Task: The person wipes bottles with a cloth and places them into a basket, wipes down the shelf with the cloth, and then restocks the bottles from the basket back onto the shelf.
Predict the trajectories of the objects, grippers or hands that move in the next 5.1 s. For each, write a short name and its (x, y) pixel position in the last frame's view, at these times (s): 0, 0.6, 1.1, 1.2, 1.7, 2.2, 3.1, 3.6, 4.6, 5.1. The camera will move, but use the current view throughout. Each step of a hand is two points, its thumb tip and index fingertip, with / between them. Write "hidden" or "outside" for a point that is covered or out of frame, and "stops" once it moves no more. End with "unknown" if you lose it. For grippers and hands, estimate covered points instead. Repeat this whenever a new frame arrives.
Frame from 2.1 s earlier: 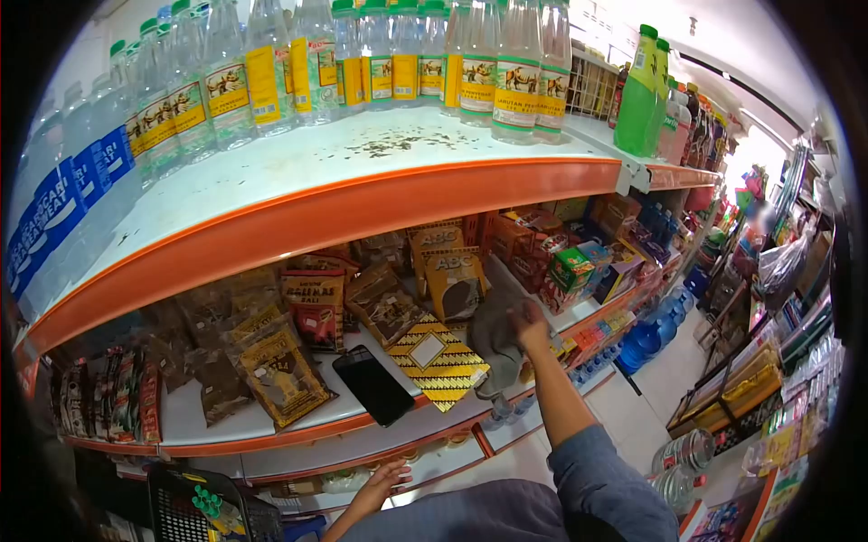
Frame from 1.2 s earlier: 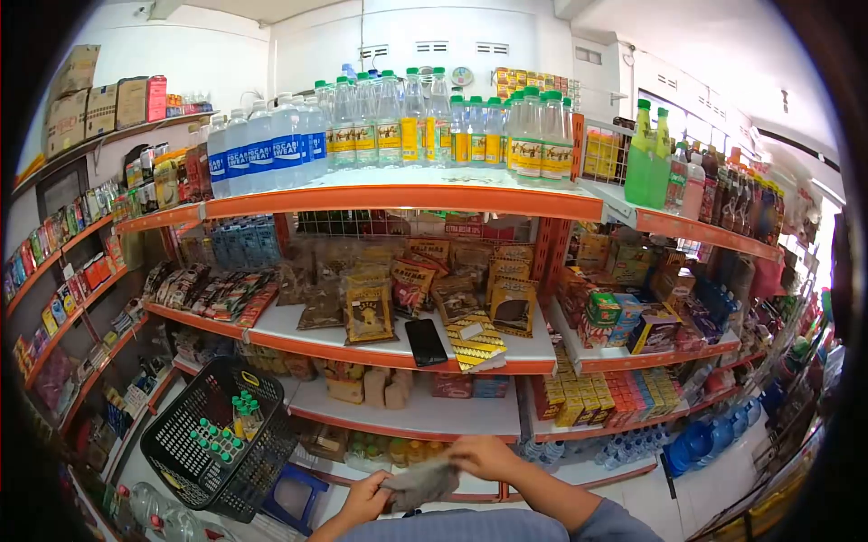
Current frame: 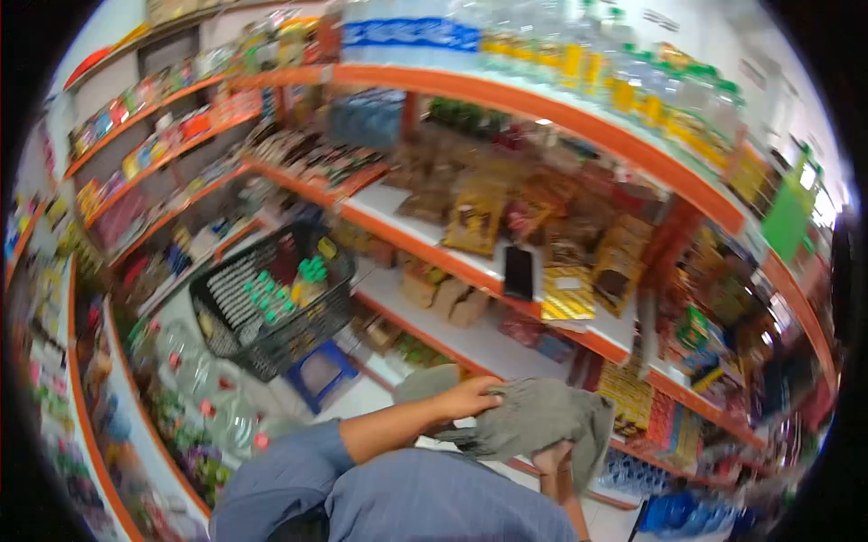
grey cloth: (536, 420) (508, 371) (681, 214) (720, 221) (726, 222) (722, 212) (540, 259) (515, 280) (381, 318) (361, 339)
clear bottle with green cap and yellow label: (701, 122) (701, 122) (701, 122) (701, 122) (700, 115) (653, 41) (513, 292) (473, 288) (392, 317) (314, 300)
left hand: (499, 402)/(502, 393) (395, 383)/(406, 374) (465, 177)/(489, 179) (537, 134)/(561, 131) (719, 121)/(693, 113) (665, 30)/(652, 26) (511, 311)/(521, 286) (470, 262)/(489, 276) (402, 321)/(400, 316) (330, 295)/(319, 293)
right hand: (567, 419)/(550, 399) (519, 371)/(505, 349) (714, 177)/(729, 180) (745, 155)/(756, 150) (720, 145)/(728, 145) (712, 148)/(725, 145) (540, 248)/(550, 245) (538, 247)/(528, 246) (408, 300)/(394, 307) (367, 310)/(358, 325)

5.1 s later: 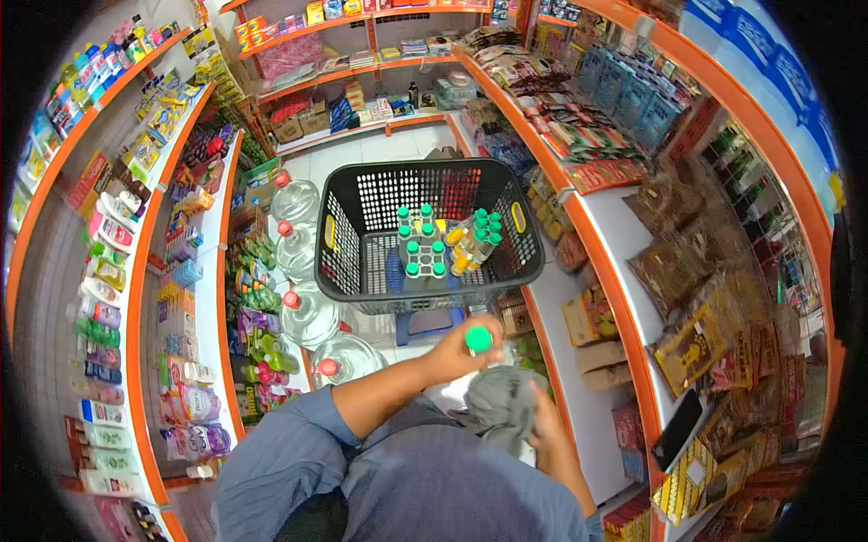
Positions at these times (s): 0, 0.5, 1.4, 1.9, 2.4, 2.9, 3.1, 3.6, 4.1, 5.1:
grey cloth: (499, 404) (511, 355) (503, 338) (633, 450) hidden hidden hidden (718, 530) (655, 311) (493, 359)
clear bottle with green cap and yellow label: (479, 347) (377, 184) (391, 239) hidden hidden hidden hidden hidden (396, 233) (396, 233)
clear bottle with green cap and yellow label: hidden hidden hidden hidden hidden hidden hidden (674, 507) (637, 296) (478, 293)
left hand: (503, 362)/(491, 347) (391, 187)/(384, 183) (387, 252)/(393, 237) (504, 263)/(522, 254) unknown
right hand: (529, 381)/(507, 380) (523, 341)/(517, 354) (509, 329)/(506, 346) (636, 466)/(641, 434) unknown

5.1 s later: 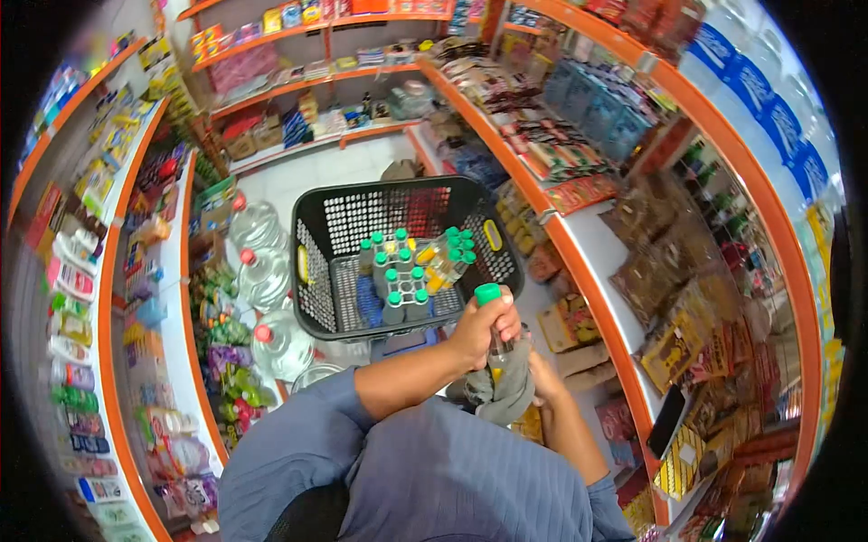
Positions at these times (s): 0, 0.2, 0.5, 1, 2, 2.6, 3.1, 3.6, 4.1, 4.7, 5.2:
grey cloth: (502, 389) (473, 384) (492, 352) (517, 362) (662, 435) hidden hidden hidden hidden (636, 498) (577, 467)
clear bottle with green cap and yellow label: (494, 336) (452, 325) (357, 245) (361, 270) hidden hidden hidden hidden hidden hidden hidden
six-pack of green-capped bottles: hidden hidden hidden hidden hidden hidden hidden hidden hidden (593, 486) (511, 478)
left hand: (507, 297)/(505, 303) (452, 285)/(452, 290) (357, 230)/(352, 225) (368, 268)/(357, 255) (436, 170)/(430, 147) unknown
right hand: (516, 338)/(494, 343) (483, 342)/(468, 350) (495, 334)/(490, 331) (522, 354)/(522, 349) (658, 450)/(680, 412) unknown

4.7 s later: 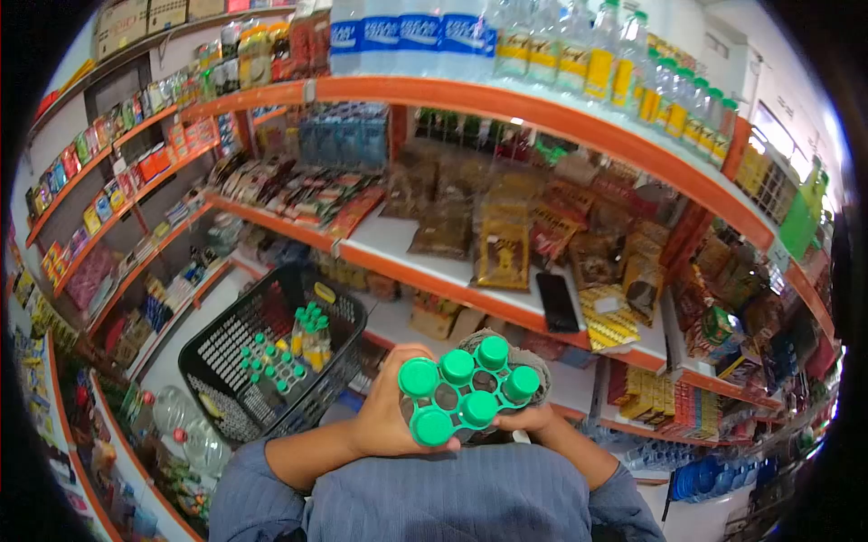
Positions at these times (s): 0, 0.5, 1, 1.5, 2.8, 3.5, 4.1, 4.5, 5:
grey cloth: (522, 369) (475, 392) (505, 403) (421, 389) (346, 390) (431, 335) (476, 361) (474, 403) (462, 401)
six-pack of green-capped bottles: (464, 390) (437, 441) (423, 426) (413, 436) (413, 452) (402, 421) (404, 411) (424, 400) (428, 392)
left hand: (455, 444)/(434, 358) (392, 336)/(419, 347) (461, 391)/(478, 408) (441, 423)/(458, 433) (426, 410)/(445, 422) (416, 406)/(439, 416) (426, 391)/(445, 402) (454, 390)/(471, 393) (457, 325)/(471, 318)
right hand: (486, 424)/(491, 347) (469, 466)/(453, 429) (483, 471)/(481, 390) (411, 417)/(425, 373) (363, 404)/(337, 375) (430, 336)/(422, 309) (490, 348)/(476, 328) (479, 411)/(466, 380) (479, 403)/(462, 381)

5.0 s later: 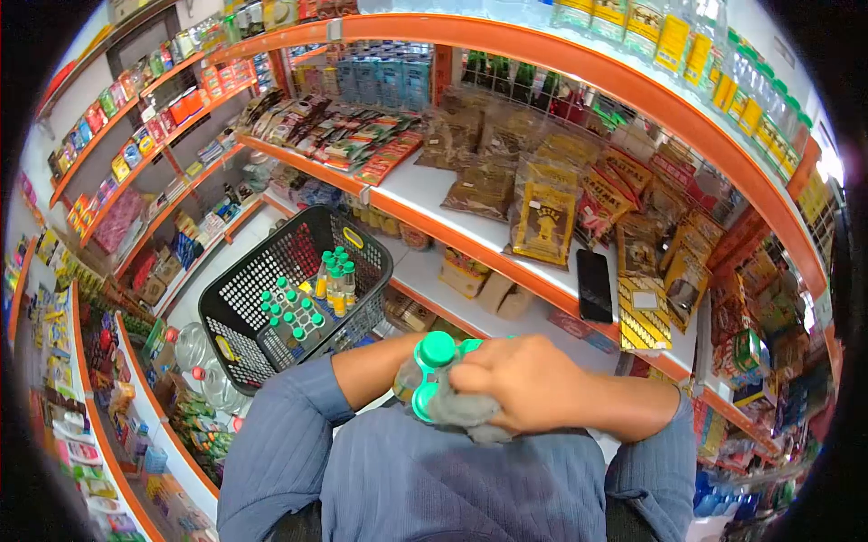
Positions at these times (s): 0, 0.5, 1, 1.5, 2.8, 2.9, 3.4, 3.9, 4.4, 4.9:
grey cloth: (464, 404) (421, 399) (395, 384) (439, 301) (475, 326) (423, 326) (427, 349) (527, 315) (488, 318) (499, 293)
six-pack of green-capped bottles: (437, 373) (423, 358) (460, 395) (449, 382) hidden hidden hidden hidden hidden hidden
left hand: (478, 307)/(496, 301) (410, 294)/(420, 275) (411, 314)/(405, 295) (465, 306)/(481, 317) unknown
right hand: (483, 408)/(467, 383) (464, 400)/(422, 389) (416, 391)/(392, 361) (436, 300)/(411, 310) (479, 349)/(469, 326) (451, 356)/(430, 336) (458, 383)/(427, 372) (533, 299)/(512, 285) (488, 331)/(478, 319) (513, 331)/(492, 300)

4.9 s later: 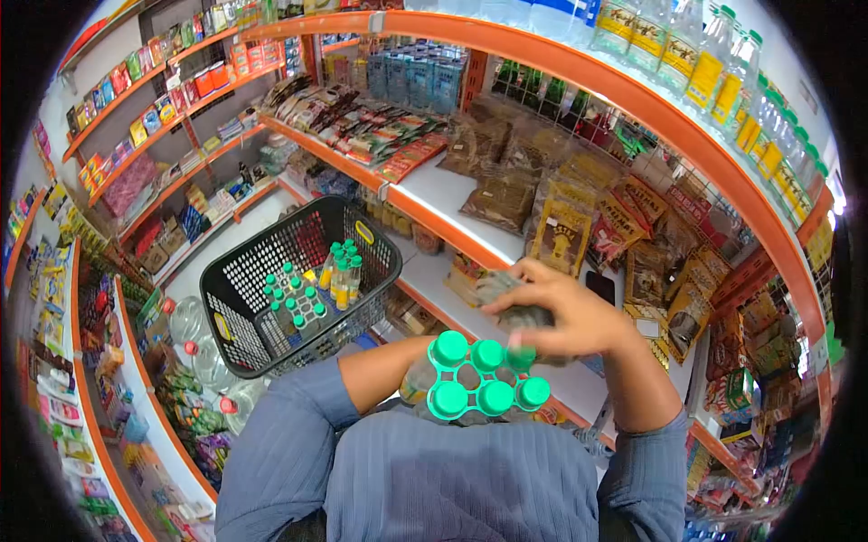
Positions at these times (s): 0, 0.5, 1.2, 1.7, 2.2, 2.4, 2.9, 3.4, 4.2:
grey cloth: (515, 305) (451, 340) (273, 287) (208, 254) (238, 286) (248, 295) (268, 314) (259, 312) (303, 265)
six-pack of green-capped bottles: hidden (459, 389) (308, 331) (224, 294) (249, 329) (264, 337) (276, 346) stops
right hand: (525, 343)/(507, 311) (508, 406)/(464, 350) (330, 325)/(282, 292) (231, 290)/(210, 263) (252, 329)/(240, 306) (268, 338)/(257, 316) (282, 345)/(270, 326) (268, 323)/(261, 309) (332, 277)/(313, 249)

